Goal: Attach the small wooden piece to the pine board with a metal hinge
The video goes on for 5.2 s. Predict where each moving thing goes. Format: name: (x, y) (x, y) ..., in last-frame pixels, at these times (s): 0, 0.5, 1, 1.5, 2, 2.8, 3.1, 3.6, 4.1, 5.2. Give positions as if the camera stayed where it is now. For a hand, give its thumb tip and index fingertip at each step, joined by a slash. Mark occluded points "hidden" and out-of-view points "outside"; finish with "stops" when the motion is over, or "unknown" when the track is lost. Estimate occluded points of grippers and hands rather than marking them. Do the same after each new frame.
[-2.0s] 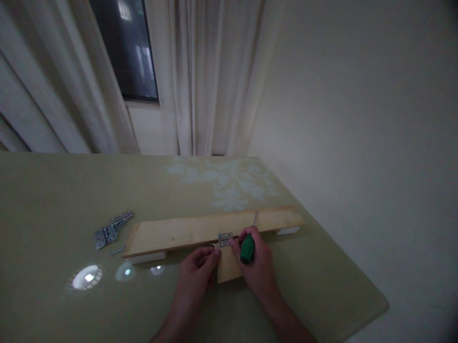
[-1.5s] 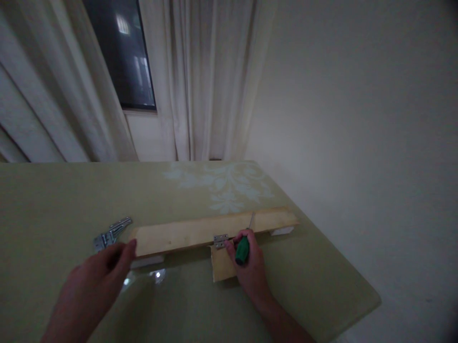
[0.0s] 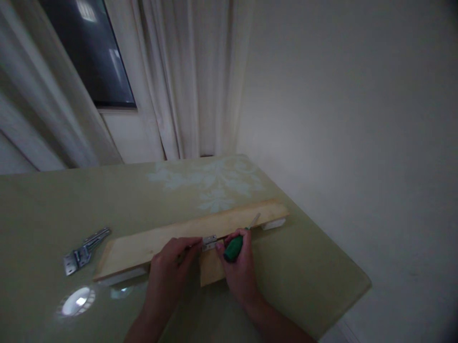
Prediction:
green-handled screwdriver: (235, 247) (234, 247) (233, 249) (233, 248) (233, 247) (258, 246) (241, 210) (221, 211) (223, 210) (206, 225)
left hand: (197, 244)/(200, 242) (194, 248)/(201, 248) (197, 250)/(204, 249) (199, 251)/(205, 246) (201, 250)/(201, 265) (206, 247)/(207, 254) stops
right hand: (220, 243)/(231, 240) (221, 242)/(230, 240) (223, 243)/(229, 241) (223, 242)/(229, 240) (222, 242)/(229, 240) (240, 235)/(249, 217) (222, 210)/(235, 204) (204, 216)/(217, 204) (206, 216)/(218, 205) (210, 234)/(188, 211)

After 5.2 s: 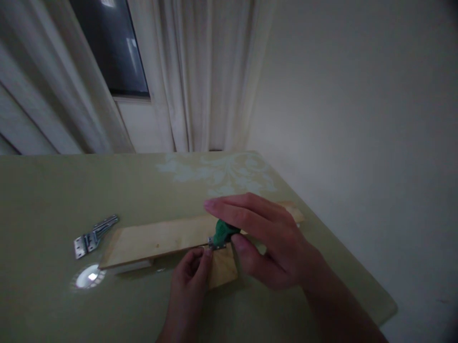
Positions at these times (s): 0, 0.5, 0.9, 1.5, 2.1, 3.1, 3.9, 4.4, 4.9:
green-handled screwdriver: (224, 232) (225, 237) (219, 241) (216, 253) (220, 244) (221, 249) (226, 245) (224, 251) (217, 244)
right hand: (228, 241)/(204, 212) (225, 253)/(208, 218) (224, 256)/(205, 220) (223, 270)/(206, 239) (229, 258)/(207, 231) (221, 266)/(209, 232) (226, 257)/(212, 228) (222, 261)/(207, 229) (228, 256)/(207, 227)

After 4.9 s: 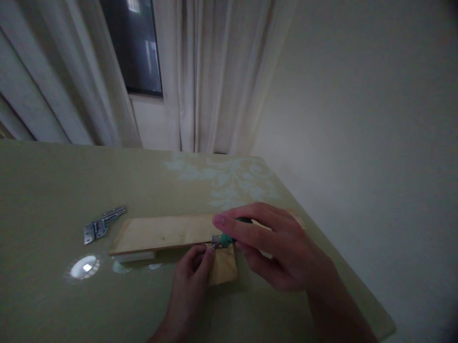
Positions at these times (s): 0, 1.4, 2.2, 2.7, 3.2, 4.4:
green-handled screwdriver: (228, 238) (132, 328) (134, 244) (233, 194) (228, 205) (237, 218)
right hand: (238, 250)/(220, 222) (171, 303)/(172, 294) (197, 231)/(198, 232) (223, 229)/(222, 232) (219, 239)/(216, 242) (214, 243)/(214, 209)

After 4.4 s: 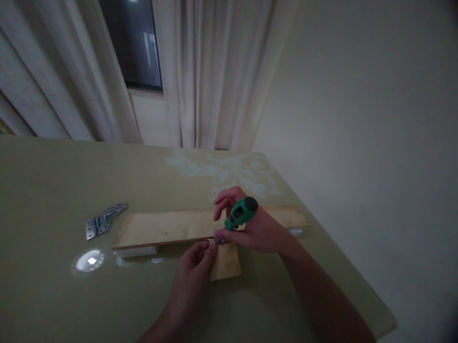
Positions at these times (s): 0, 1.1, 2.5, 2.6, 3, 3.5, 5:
green-handled screwdriver: (239, 214) (236, 210) (236, 221) (235, 224) (234, 227) (235, 227) (231, 236)
right hand: (216, 239)/(216, 206) (214, 232)/(217, 206) (248, 224)/(224, 201) (243, 227)/(224, 207) (245, 230)/(224, 213) (236, 235)/(228, 214) (246, 247)/(221, 228)

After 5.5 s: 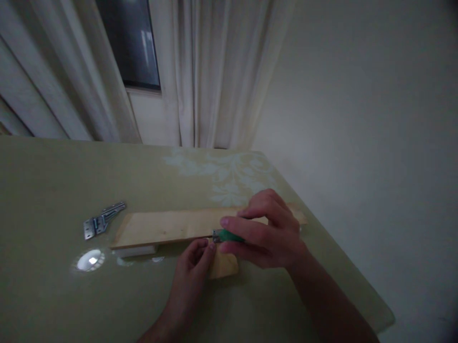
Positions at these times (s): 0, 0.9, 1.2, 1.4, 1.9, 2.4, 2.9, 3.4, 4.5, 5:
right hand: (225, 247)/(225, 227) (228, 237)/(229, 211) (231, 244)/(222, 220) (242, 240)/(225, 214) (245, 239)/(217, 217) (232, 254)/(222, 229) (229, 248)/(227, 220) (243, 244)/(217, 216) (243, 242)/(220, 218) (227, 242)/(221, 220)

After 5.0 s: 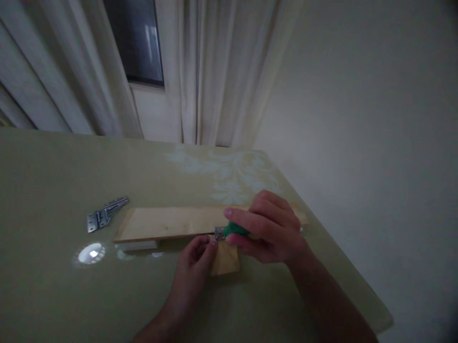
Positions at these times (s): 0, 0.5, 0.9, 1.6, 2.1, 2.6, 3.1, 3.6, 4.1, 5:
right hand: (232, 239)/(226, 217) (237, 237)/(223, 204) (243, 234)/(222, 200) (230, 242)/(225, 213) (242, 236)/(217, 211) (231, 250)/(221, 224) (231, 243)/(222, 223) (241, 239)/(222, 223) (236, 244)/(229, 220) (232, 246)/(231, 219)

